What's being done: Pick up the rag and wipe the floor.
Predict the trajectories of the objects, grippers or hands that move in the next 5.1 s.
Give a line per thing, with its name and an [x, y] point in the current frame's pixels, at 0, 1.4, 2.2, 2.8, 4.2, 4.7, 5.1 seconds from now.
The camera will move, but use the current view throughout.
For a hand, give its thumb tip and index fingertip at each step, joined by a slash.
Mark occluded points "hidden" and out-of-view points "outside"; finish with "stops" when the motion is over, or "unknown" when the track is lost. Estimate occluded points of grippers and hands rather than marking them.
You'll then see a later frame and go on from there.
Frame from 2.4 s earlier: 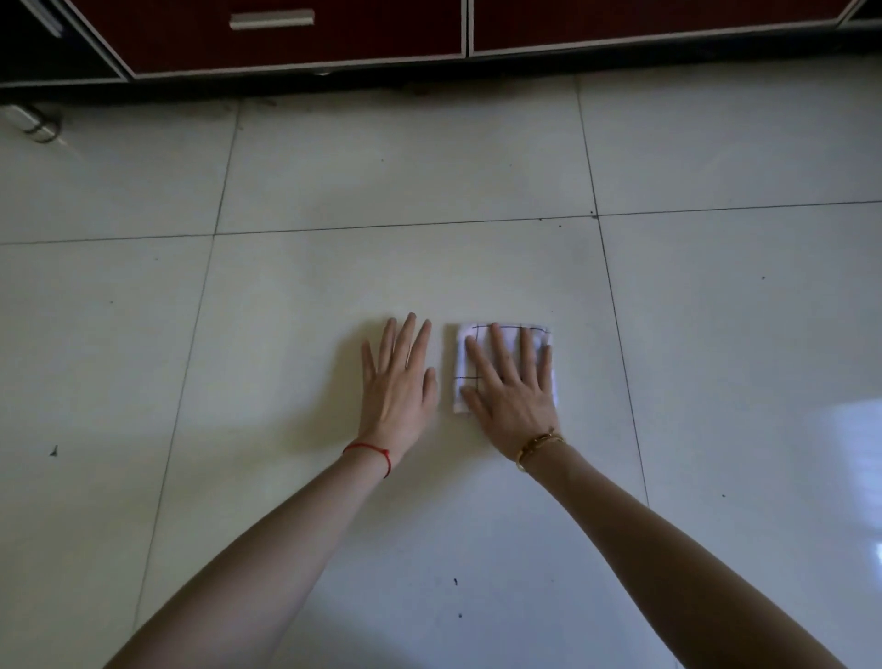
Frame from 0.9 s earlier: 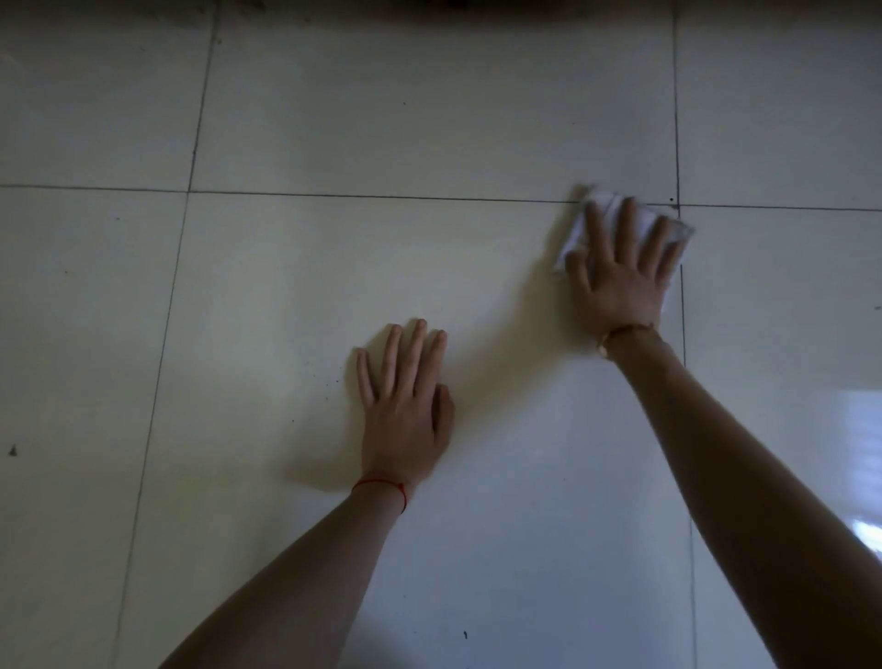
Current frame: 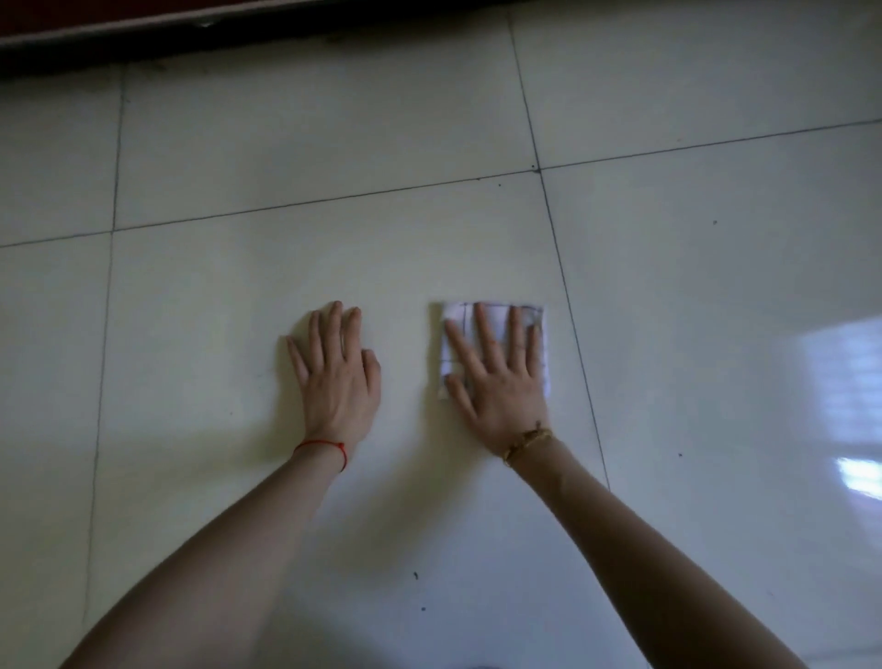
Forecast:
folded white checked rag: [493, 352] [582, 236] [610, 282] [609, 389] [444, 260] [348, 299] [426, 233]
left hand: [364, 355]/[352, 317] [481, 329]/[478, 284] [476, 328]/[478, 285] [480, 329]/[474, 291] [293, 403]/[271, 363] stops
right hand: [451, 375]/[460, 322] [544, 254]/[551, 207] [568, 293]/[581, 246] [563, 404]/[575, 352] [404, 275]/[412, 229] [316, 332]/[306, 282] [386, 252]/[397, 207]

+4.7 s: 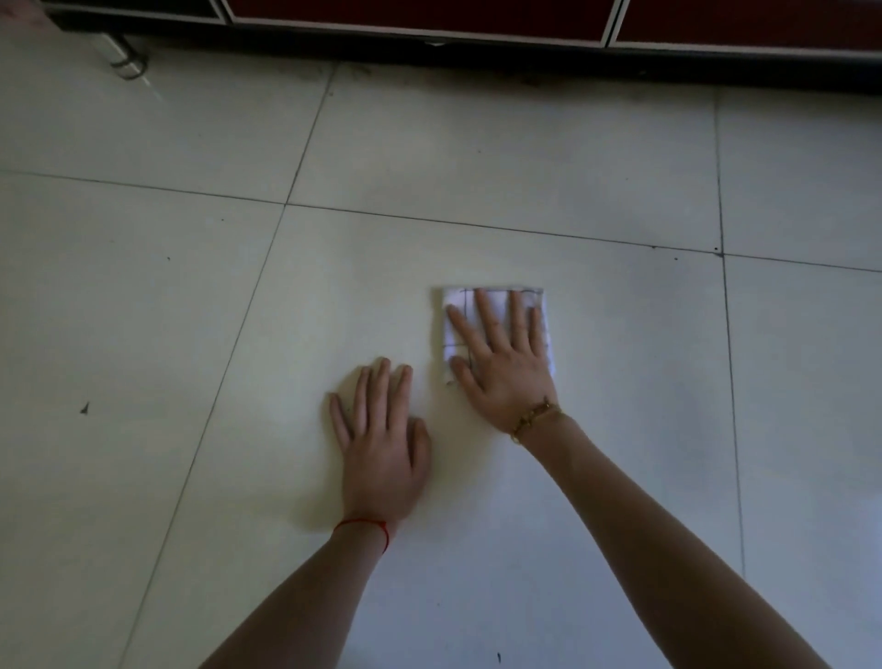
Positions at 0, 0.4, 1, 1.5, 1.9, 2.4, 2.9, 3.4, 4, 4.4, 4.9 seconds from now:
folded white checked rag: [498, 335] [594, 291] [486, 325] [550, 250] [462, 314] [535, 388] [637, 528] [672, 424] [777, 552] [878, 504] [854, 344]
left hand: [413, 424]/[401, 374] [413, 421]/[402, 371] [413, 423]/[402, 373] [413, 421]/[404, 373] [414, 423]/[402, 374] [420, 423]/[415, 379] [489, 461]/[493, 410] [500, 465]/[506, 411] [595, 465]/[605, 417] [664, 435]/[671, 388] [664, 413]/[671, 364]
right hand: [456, 358]/[460, 306] [548, 299]/[567, 257] [450, 348]/[447, 299] [508, 259]/[521, 216] [429, 340]/[422, 292] [491, 403]/[500, 349] [585, 536]/[606, 478] [622, 426]/[642, 374] [716, 541]/[762, 496] [819, 483]/[863, 445] [798, 334]/[834, 296]

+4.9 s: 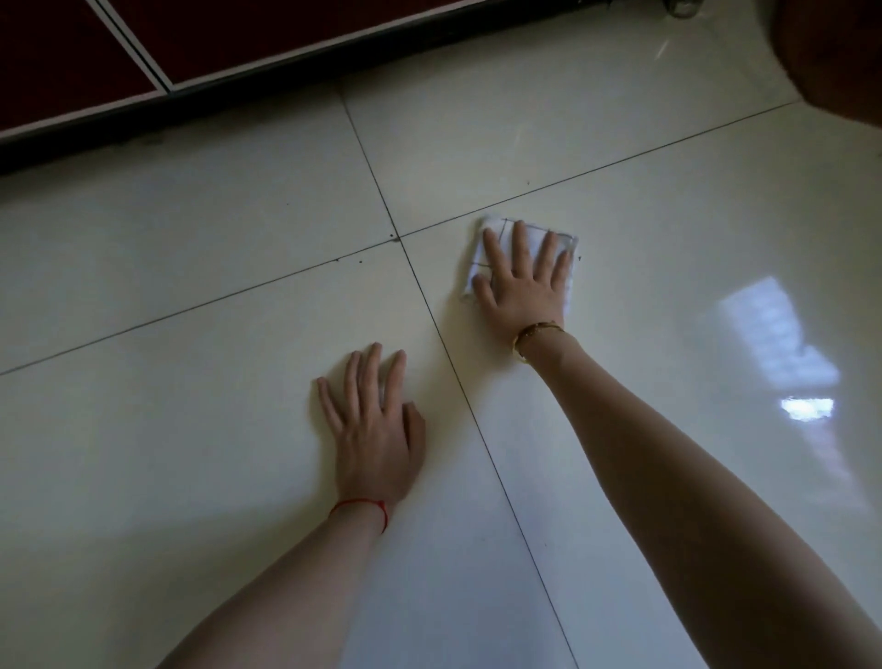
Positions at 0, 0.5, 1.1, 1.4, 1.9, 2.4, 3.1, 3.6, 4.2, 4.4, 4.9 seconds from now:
folded white checked rag: [522, 263] [535, 265] [480, 264] [579, 275] [536, 403] [643, 454] [563, 317] [592, 404] [413, 436] [339, 518] [321, 453]
left hand: [404, 408]/[395, 358] [406, 407]/[396, 357] [406, 408]/[396, 357] [406, 408]/[398, 358] [406, 409]/[395, 362] [441, 458]/[432, 408] [440, 456]/[429, 406] [438, 457]/[432, 407] [259, 554]/[247, 497] [205, 601]/[186, 541] outside/[57, 647]
right hand: [480, 276]/[492, 229] [495, 281]/[507, 236] [439, 284]/[442, 234] [537, 288]/[554, 242] [488, 419]/[503, 364] [596, 466]/[617, 412] [521, 327]/[537, 279] [551, 423]/[556, 365] [376, 463]/[364, 404] [304, 560]/[281, 500] [284, 489]/[278, 426]

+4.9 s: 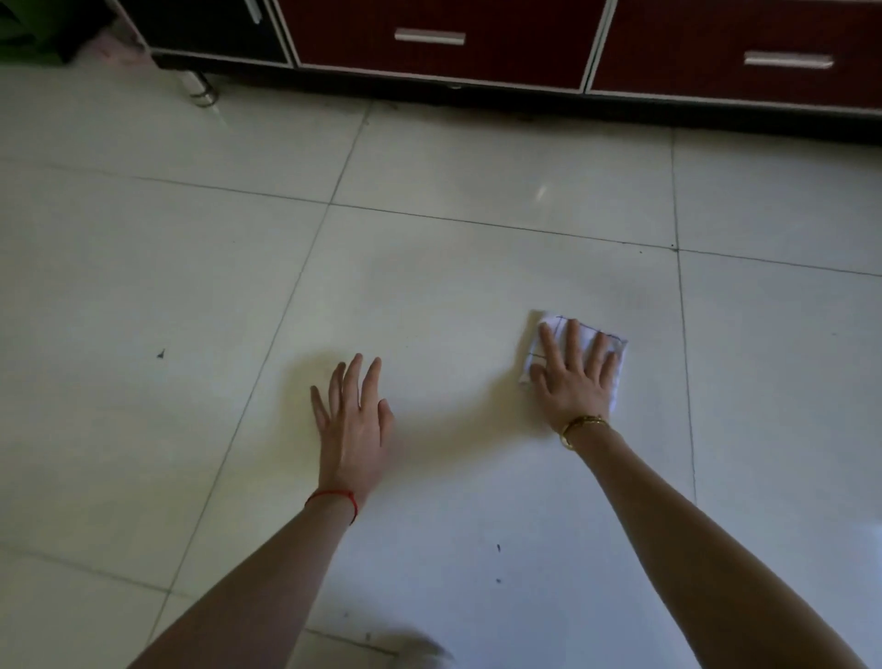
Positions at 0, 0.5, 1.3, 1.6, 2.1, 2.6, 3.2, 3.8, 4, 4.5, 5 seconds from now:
folded white checked rag: [573, 357] [454, 361] [410, 307] [474, 284] [401, 230] [403, 270] [507, 262] [439, 397] [489, 425] [538, 387] [400, 400]
left hand: [378, 405]/[372, 371] [351, 392]/[342, 362] [352, 380]/[344, 348] [352, 381]/[344, 347] [354, 380]/[344, 347] [354, 381]/[346, 350] [353, 383]/[345, 350] [366, 418]/[355, 388] [377, 432]/[368, 402] [340, 455]/[335, 421] [273, 472]/[264, 437]
right hand: [537, 365]/[549, 325] [427, 382]/[419, 343] [383, 326]/[376, 291] [446, 300]/[446, 266] [372, 242]/[373, 211] [378, 286]/[372, 253] [478, 271]/[487, 236] [413, 418]/[405, 374] [462, 445]/[456, 398] [505, 394]/[517, 352] [369, 423]/[364, 376]

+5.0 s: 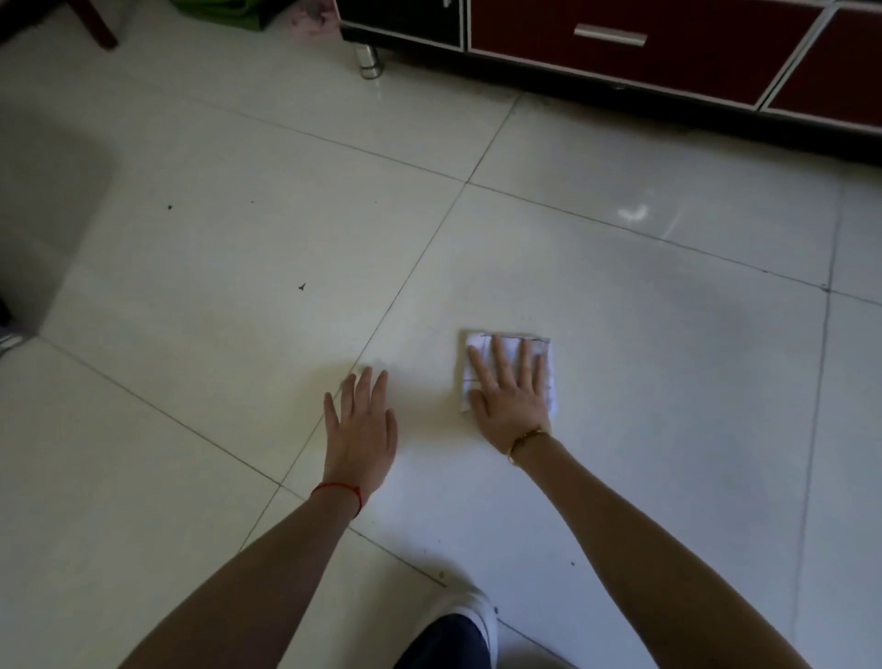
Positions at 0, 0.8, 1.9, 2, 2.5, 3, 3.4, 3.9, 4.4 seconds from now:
folded white checked rag: [507, 375] [472, 261] [385, 265] [393, 273] [455, 228] [382, 199] [369, 225] [326, 225] [427, 210]
left hand: [385, 410]/[378, 378] [404, 367]/[394, 335] [402, 365]/[391, 335] [403, 365]/[388, 334] [345, 338]/[320, 319] stops
right hand: [475, 389]/[477, 346] [443, 269]/[446, 238] [364, 285]/[353, 254] [375, 293]/[362, 262] [432, 239]/[428, 211] [357, 213]/[352, 187] [349, 240]/[340, 220] [305, 240]/[293, 215] [408, 219]/[397, 195]

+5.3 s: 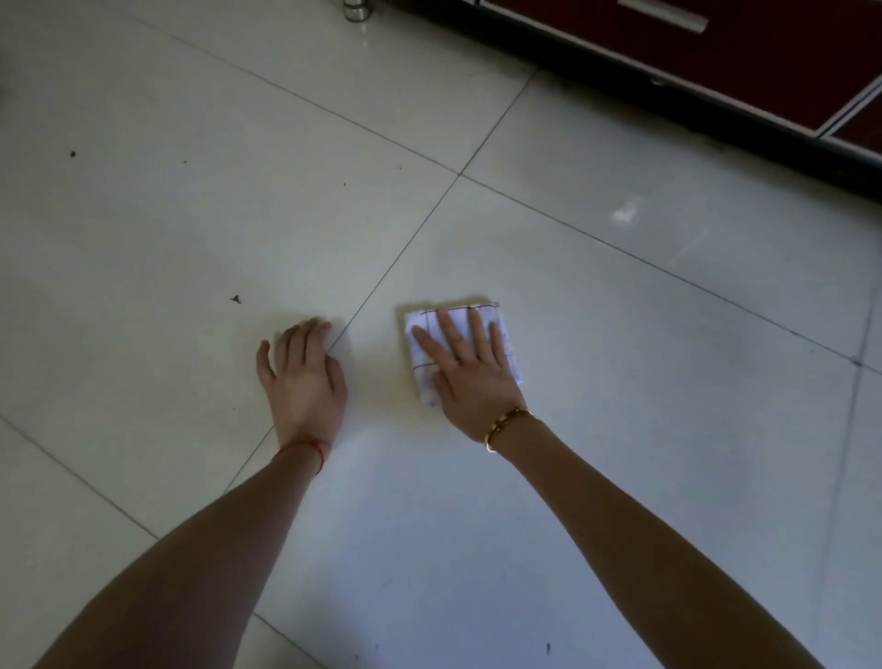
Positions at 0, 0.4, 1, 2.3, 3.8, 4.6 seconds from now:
folded white checked rag: [462, 353] [511, 321] [614, 424] [633, 475] [590, 325] [797, 420]
left hand: [323, 358]/[322, 327] [383, 375]/[383, 334] [487, 408]/[490, 368] [535, 450]/[531, 401] stops
right hand: [438, 371]/[422, 327] [472, 331]/[479, 284] [578, 428]/[588, 381] [583, 474]/[609, 424] [554, 332]/[562, 291] [747, 407]/[785, 378]

